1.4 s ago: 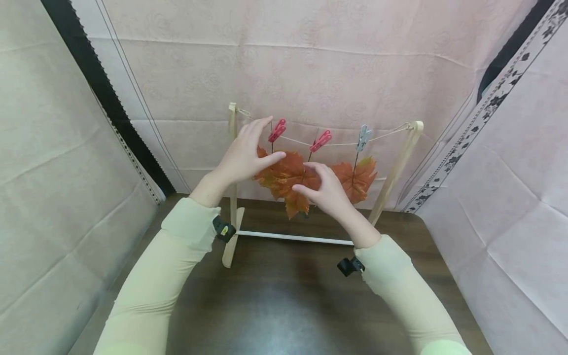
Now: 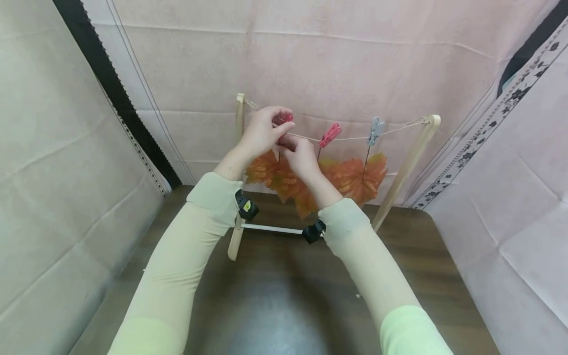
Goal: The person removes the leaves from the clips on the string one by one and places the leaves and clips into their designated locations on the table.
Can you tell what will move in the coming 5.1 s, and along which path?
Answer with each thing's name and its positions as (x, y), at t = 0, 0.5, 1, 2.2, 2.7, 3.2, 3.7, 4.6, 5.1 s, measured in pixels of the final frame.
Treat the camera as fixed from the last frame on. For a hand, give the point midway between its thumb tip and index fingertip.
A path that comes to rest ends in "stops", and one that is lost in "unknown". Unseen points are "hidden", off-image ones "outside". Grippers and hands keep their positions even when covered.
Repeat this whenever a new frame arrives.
red clothespin: (285, 122) (285, 125) (285, 120) (272, 114) (272, 112) (272, 107) (255, 123) (236, 170) (232, 197)
orange maple leaf: (267, 172) (268, 173) (268, 177) (270, 192) (269, 193) (269, 195) (266, 205) (285, 241) (314, 257)
left hand: (291, 120) (290, 119) (290, 113) (275, 106) (275, 102) (273, 99) (255, 117) (234, 164) (229, 189)
right hand: (273, 143) (274, 146) (274, 152) (268, 166) (268, 167) (267, 169) (266, 177) (280, 212) (304, 229)

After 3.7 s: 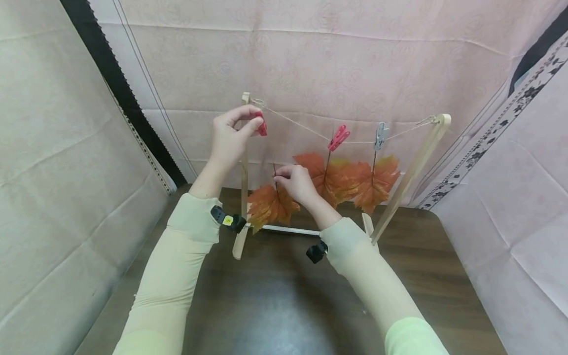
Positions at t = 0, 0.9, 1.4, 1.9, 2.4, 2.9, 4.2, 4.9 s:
red clothespin: (261, 123) (242, 170) (238, 197) (230, 227) (226, 250) (227, 260) stops
orange maple leaf: (272, 205) (291, 242) (320, 258) (356, 285) (362, 298) (362, 304) (364, 302) (373, 298)
left hand: (261, 117) (240, 164) (234, 189) (225, 215) (223, 240) (224, 252) (222, 246) (255, 190)
right hand: (271, 177) (285, 212) (310, 229) (339, 254) (348, 268) (346, 272) (345, 267) (341, 222)

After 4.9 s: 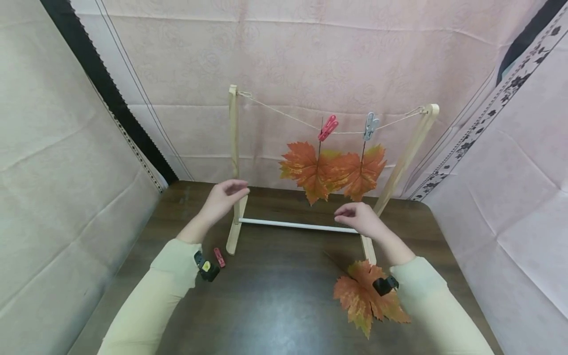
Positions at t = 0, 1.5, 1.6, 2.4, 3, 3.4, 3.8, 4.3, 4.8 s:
red clothespin: (328, 127) (328, 127) (328, 127) (326, 128) (325, 129) (324, 128) (324, 122) (311, 107) (293, 128)
orange maple leaf: (311, 171) (311, 171) (311, 171) (308, 173) (306, 175) (305, 177) (303, 179) (297, 184) (295, 195)
left hand: (246, 186) (320, 103) (322, 104) (334, 121) (333, 121) (332, 120) (329, 111) (314, 94) (293, 118)
right hand: (333, 217) (327, 146) (324, 145) (314, 146) (312, 148) (311, 151) (308, 156) (306, 162) (303, 174)

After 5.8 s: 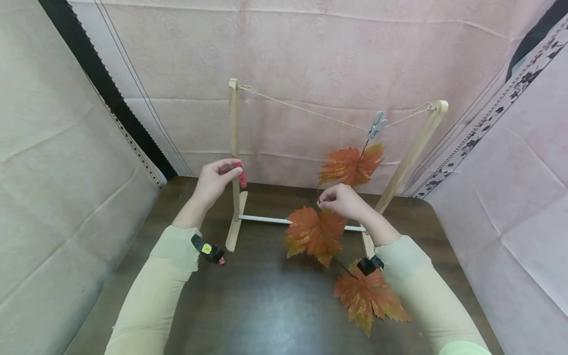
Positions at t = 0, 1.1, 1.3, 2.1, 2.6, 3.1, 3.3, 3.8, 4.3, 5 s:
red clothespin: (241, 176) (199, 231) (198, 234) (202, 245) (202, 247) (210, 243) stops
orange maple leaf: (316, 233) (366, 280) (365, 285) (365, 291) (365, 292) (372, 292) stops
left hand: (239, 165) (195, 219) (194, 224) (197, 237) (197, 238) (198, 230) (204, 216) (244, 183) (277, 160) (321, 134)
right hand: (317, 205) (356, 250) (359, 255) (361, 257) (356, 258) (355, 248) (359, 235) (368, 191) (369, 170) (372, 151)

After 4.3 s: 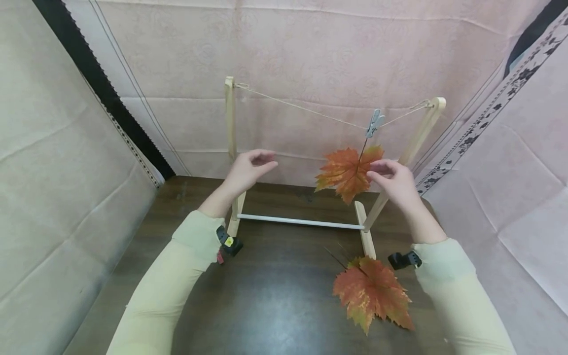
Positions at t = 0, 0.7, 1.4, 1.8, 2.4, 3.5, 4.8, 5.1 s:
light blue clothespin: (375, 123) (375, 123) (375, 123) (375, 123) (374, 128) (376, 121) (331, 117) (311, 134)
orange maple leaf: (350, 172) (350, 172) (350, 172) (350, 172) (356, 182) (358, 192) (361, 214) (363, 220)
left hand: (274, 159) (318, 132) (354, 99) (374, 100) (382, 113) (380, 110) (330, 107) (308, 126)
right hand: (367, 168) (370, 149) (367, 146) (361, 152) (360, 161) (359, 175) (357, 197) (358, 204)

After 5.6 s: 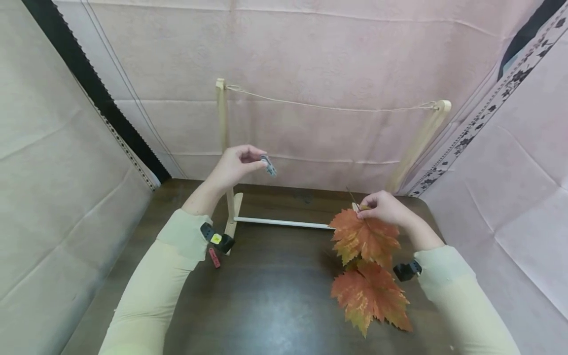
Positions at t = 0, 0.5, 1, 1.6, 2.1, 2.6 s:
light blue clothespin: (269, 166) (237, 195) (203, 224) (189, 251) (192, 260) (193, 260)
orange maple leaf: (365, 237) (373, 249) (386, 261) (394, 282) (395, 289) (394, 289)
left hand: (264, 159) (231, 187) (198, 213) (185, 241) (187, 252) (187, 253)
right hand: (357, 216) (363, 227) (376, 241) (386, 259) (385, 267) (384, 264)

